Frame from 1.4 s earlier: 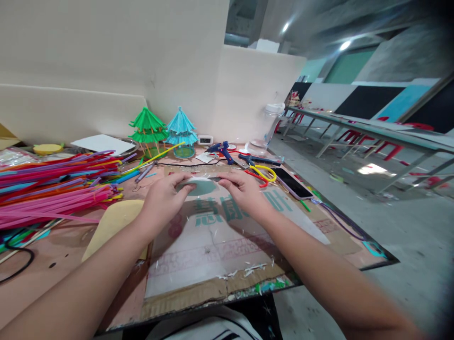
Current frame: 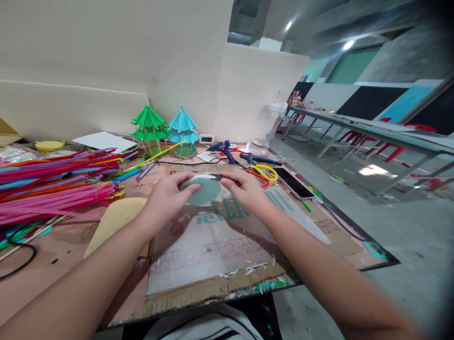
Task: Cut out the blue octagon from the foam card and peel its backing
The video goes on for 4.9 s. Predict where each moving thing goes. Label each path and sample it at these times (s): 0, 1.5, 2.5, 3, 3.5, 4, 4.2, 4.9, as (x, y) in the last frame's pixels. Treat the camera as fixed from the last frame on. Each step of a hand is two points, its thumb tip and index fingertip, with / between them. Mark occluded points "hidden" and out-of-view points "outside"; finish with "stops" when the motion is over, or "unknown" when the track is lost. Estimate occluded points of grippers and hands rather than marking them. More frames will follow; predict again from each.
small metal cutting blade: (217, 177) (215, 178) (214, 179) (222, 170) (230, 180) (227, 165) (228, 165) (223, 172)
left hand: (199, 185)/(202, 181) (196, 185)/(200, 179) (200, 187)/(205, 180) (201, 185)/(204, 179) (199, 176)/(198, 171) (196, 180)/(191, 175) (197, 182)/(191, 171) (199, 184)/(196, 185)
right hand: (220, 180)/(215, 176) (217, 182)/(213, 178) (217, 182)/(212, 177) (223, 174)/(218, 171) (218, 182)/(221, 188) (232, 169)/(226, 164) (232, 170)/(226, 166) (227, 173)/(219, 171)

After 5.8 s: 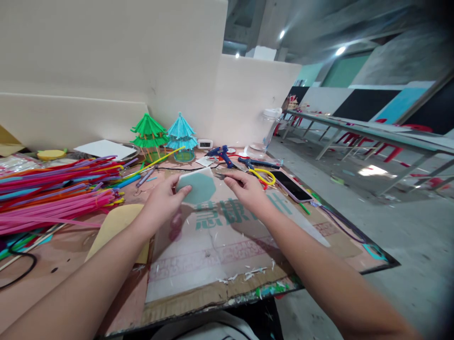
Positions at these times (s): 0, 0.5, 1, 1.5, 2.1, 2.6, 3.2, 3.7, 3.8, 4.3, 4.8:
small metal cutting blade: (220, 176) (218, 180) (217, 181) (219, 178) (215, 180) (213, 183) (227, 185) (216, 180) stops
left hand: (192, 187)/(190, 189) (196, 192)/(199, 184) (194, 193)/(196, 189) (193, 190)/(191, 184) (191, 189)/(192, 188) (190, 190)/(192, 189) (199, 190)/(195, 182) stops
right hand: (224, 179)/(218, 176) (219, 182)/(214, 179) (220, 181)/(215, 181) (222, 180)/(217, 178) (219, 184)/(215, 178) (216, 186)/(213, 184) (216, 187)/(215, 187) (220, 183)/(214, 176) (219, 183)/(213, 178) stops

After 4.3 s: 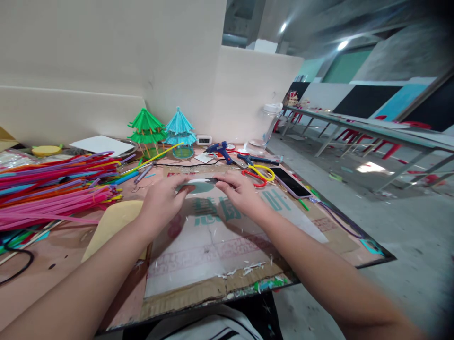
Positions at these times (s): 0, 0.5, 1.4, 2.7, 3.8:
light blue octagonal foam card: (199, 186) (198, 186) (197, 189) (199, 194) (200, 198)
left hand: (190, 186)/(196, 181) (190, 186)/(196, 181) (193, 186)/(196, 183) (197, 190)/(201, 187) (200, 191)/(204, 188)

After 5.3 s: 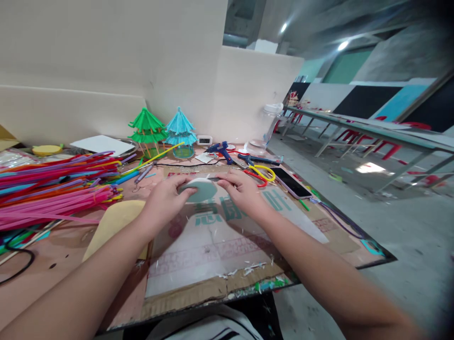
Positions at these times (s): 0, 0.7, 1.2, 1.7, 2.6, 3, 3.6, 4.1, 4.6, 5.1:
small metal cutting blade: (214, 178) (210, 182) (210, 181) (210, 181) (207, 185) (220, 169) (214, 177) stops
right hand: (218, 180)/(212, 177) (214, 184)/(209, 181) (213, 184)/(209, 181) (212, 185)/(208, 180) (209, 188)/(205, 183) (222, 174)/(216, 169) (218, 180)/(214, 176) stops

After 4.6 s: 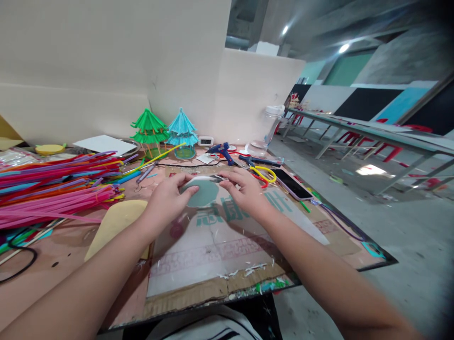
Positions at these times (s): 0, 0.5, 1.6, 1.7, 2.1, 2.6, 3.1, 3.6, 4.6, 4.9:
small metal cutting blade: (216, 178) (216, 180) (215, 178) (213, 180) (211, 182) (224, 184) (221, 188) (219, 175) (213, 182) (213, 182)
left hand: (197, 186)/(198, 184) (201, 189)/(203, 186) (199, 188)/(201, 184) (198, 188)/(201, 184) (201, 190)/(204, 188) (201, 184)/(200, 180) (195, 177)/(196, 183) (195, 185)/(199, 182) stops
right hand: (220, 181)/(216, 175) (219, 182)/(215, 178) (218, 181)/(214, 176) (217, 183)/(213, 178) (214, 185)/(211, 181) (215, 187)/(212, 187) (215, 189)/(212, 191) (223, 177)/(216, 172) (216, 184)/(212, 180) (217, 184)/(212, 181)

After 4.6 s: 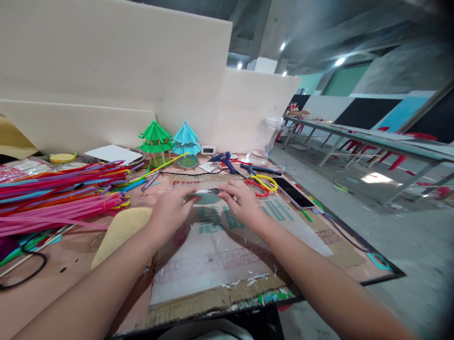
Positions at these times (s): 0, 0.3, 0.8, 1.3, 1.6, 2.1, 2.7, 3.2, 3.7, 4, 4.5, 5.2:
light blue octagonal foam card: (205, 197) (205, 199) (206, 200) (203, 195) (202, 195) (203, 194) (203, 194) (204, 192) (210, 189) (211, 186) (207, 194) (206, 195)
small metal cutting blade: (215, 191) (215, 191) (214, 192) (221, 183) (222, 182) (224, 179) (225, 180) (228, 187) (235, 185) (236, 184) (231, 189) (228, 191)
left hand: (197, 196)/(203, 192) (198, 197)/(203, 194) (199, 198)/(204, 197) (197, 195)/(200, 190) (196, 193)/(199, 187) (196, 191)/(197, 190) (195, 192)/(197, 190) (196, 192)/(197, 190) (194, 186)/(197, 183) (187, 183)/(192, 179) (200, 192)/(201, 190) (199, 193)/(199, 189)
right hand: (217, 192)/(214, 189) (218, 192)/(214, 189) (215, 194)/(211, 190) (222, 187)/(218, 182) (225, 185)/(221, 180) (228, 183)/(222, 179) (228, 183)/(225, 181) (220, 191)/(220, 184) (227, 186)/(226, 189) (229, 183)/(229, 187) (223, 190)/(222, 191) (222, 193)/(218, 189)

